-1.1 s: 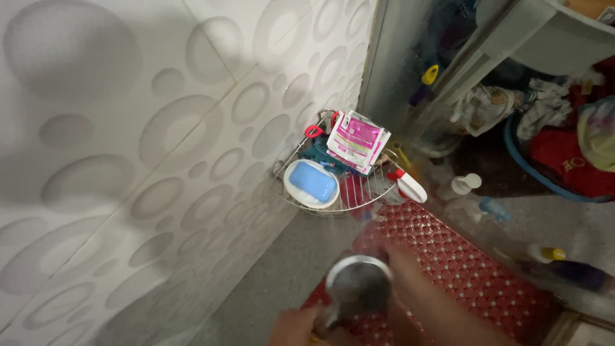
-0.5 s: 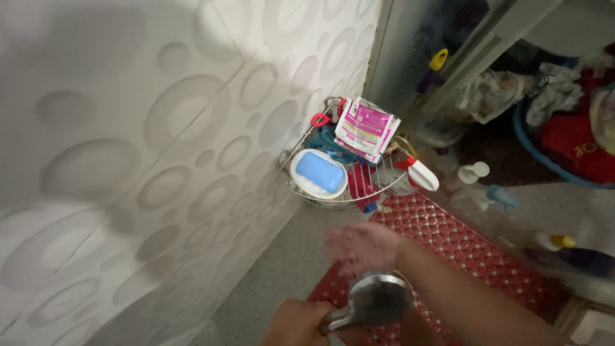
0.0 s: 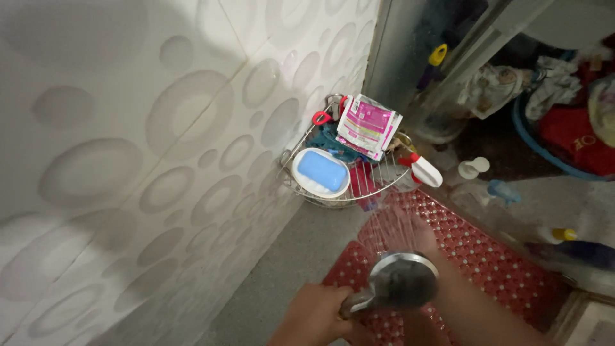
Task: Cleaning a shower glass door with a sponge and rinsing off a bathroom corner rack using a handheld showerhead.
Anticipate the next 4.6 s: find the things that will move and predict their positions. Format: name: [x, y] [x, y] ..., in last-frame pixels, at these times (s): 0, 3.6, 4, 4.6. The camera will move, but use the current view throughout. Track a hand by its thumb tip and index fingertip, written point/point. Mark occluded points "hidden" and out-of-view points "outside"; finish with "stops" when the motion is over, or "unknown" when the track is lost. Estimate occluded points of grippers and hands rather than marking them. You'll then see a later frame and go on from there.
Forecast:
chrome handheld showerhead: [400, 282] hidden [334, 267] [325, 291]
single pink sachet: [369, 125] [395, 131] [402, 128] [382, 185]
strip of pink and white sachets: [367, 130] [367, 130] [384, 122] [387, 143]
right hand: [410, 212]/[388, 206] [409, 175]/[408, 165] [404, 131]/[413, 124] [398, 197]/[398, 189]

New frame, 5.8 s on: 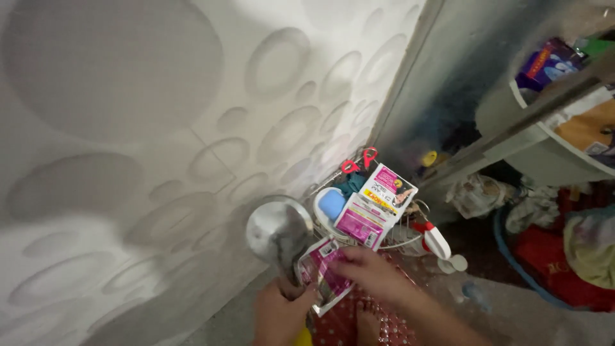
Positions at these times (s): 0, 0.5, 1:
chrome handheld showerhead: [280, 234] [258, 278] [265, 290]
single pink sachet: [325, 274] [312, 304] [310, 317]
red-handled scissors: [359, 163] [348, 154] [377, 140]
left hand: [315, 288]/[298, 301] [288, 322]/[271, 326] [284, 330]/[266, 345]
right hand: [340, 264]/[332, 262] [343, 157]/[363, 150] [379, 142]/[388, 137]

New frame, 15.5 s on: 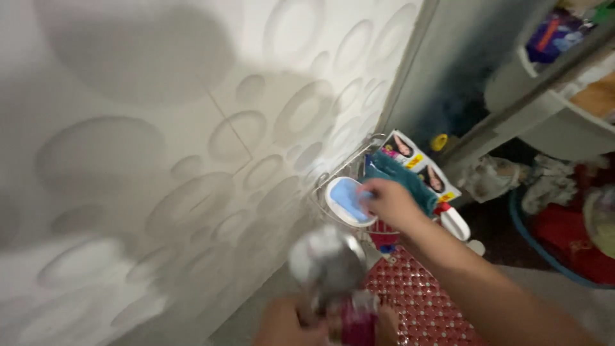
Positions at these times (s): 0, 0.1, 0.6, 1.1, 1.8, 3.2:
chrome handheld showerhead: [327, 263] [324, 234] [299, 207] [315, 266] [266, 248] [322, 285]
single pink sachet: [356, 319] [352, 295] [337, 274] [347, 329] [293, 315] outside
teal scrubbing cloth: [402, 180] [402, 180] [391, 165] [394, 228] [298, 219] [373, 257]
blue soap in white dish: [349, 199] [345, 190] [364, 179] stops
left hand: [333, 334]/[317, 301] [332, 296]/[313, 296] [316, 278]/[302, 276] [316, 337]/[295, 337] [276, 322]/[256, 318] outside
right hand: [362, 205]/[357, 196] [357, 202]/[346, 189] [415, 169]/[414, 159] [417, 211]/[386, 208] [292, 212]/[283, 211] [375, 229]/[352, 233]

